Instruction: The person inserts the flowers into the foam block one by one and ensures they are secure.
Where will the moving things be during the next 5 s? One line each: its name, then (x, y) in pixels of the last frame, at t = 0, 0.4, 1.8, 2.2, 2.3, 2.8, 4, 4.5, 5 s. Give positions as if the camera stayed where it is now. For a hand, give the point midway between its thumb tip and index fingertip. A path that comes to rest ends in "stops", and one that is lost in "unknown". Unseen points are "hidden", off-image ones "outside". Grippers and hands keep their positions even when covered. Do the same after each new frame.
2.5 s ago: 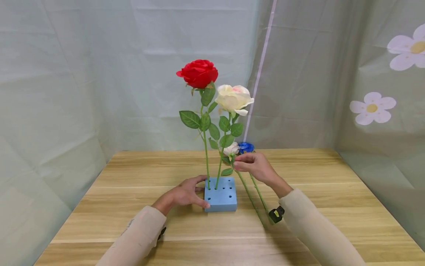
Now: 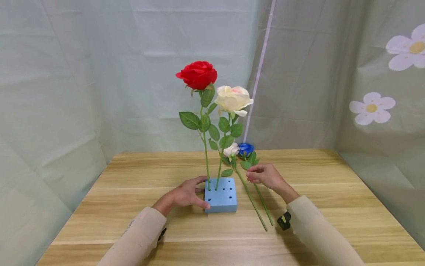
pale pink rose: (242, 181) (242, 181) (242, 181) (242, 181) (242, 181) (241, 181) (243, 175) (245, 169) (249, 157)
right hand: (240, 173) (239, 174) (240, 179) (239, 181) (239, 181) (237, 186) (238, 182) (239, 175) (242, 167)

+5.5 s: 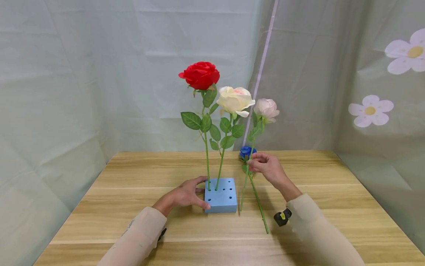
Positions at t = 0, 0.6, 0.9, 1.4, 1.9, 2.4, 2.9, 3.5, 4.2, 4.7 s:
pale pink rose: (252, 148) (252, 138) (251, 133) (249, 130) (257, 130) (256, 133) (251, 134) (246, 135) (241, 138) (238, 138)
right hand: (243, 161) (241, 153) (240, 150) (238, 146) (243, 145) (241, 149) (236, 150) (233, 152) (228, 158) (225, 160)

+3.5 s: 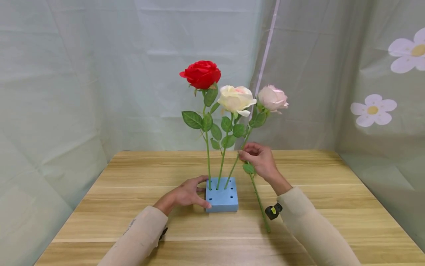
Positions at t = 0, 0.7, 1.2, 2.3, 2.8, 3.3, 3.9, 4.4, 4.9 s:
pale pink rose: (247, 134) (242, 137) (239, 138) stops
right hand: (234, 152) (229, 157) (227, 160) (225, 160) (228, 158) (236, 159) (243, 162) (248, 166) (249, 170)

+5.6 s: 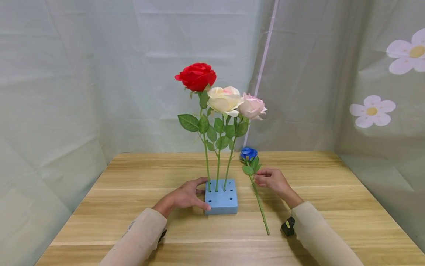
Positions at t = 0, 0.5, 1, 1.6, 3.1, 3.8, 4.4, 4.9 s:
blue rose: (254, 187) (254, 187) (254, 187) (253, 187) (255, 176) (257, 160) (258, 149) (258, 142)
right hand: (249, 177) (249, 179) (248, 185) (246, 189) (248, 177) (249, 166) (249, 158) (246, 153)

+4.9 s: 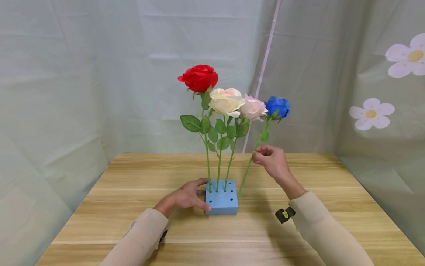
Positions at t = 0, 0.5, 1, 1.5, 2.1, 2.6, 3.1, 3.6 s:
blue rose: (258, 143) (256, 139) (253, 138) (250, 141) (248, 144) (247, 144) (246, 144) hidden
right hand: (247, 154) (245, 151) (242, 151) (239, 155) (237, 160) (235, 162) (233, 162) unknown

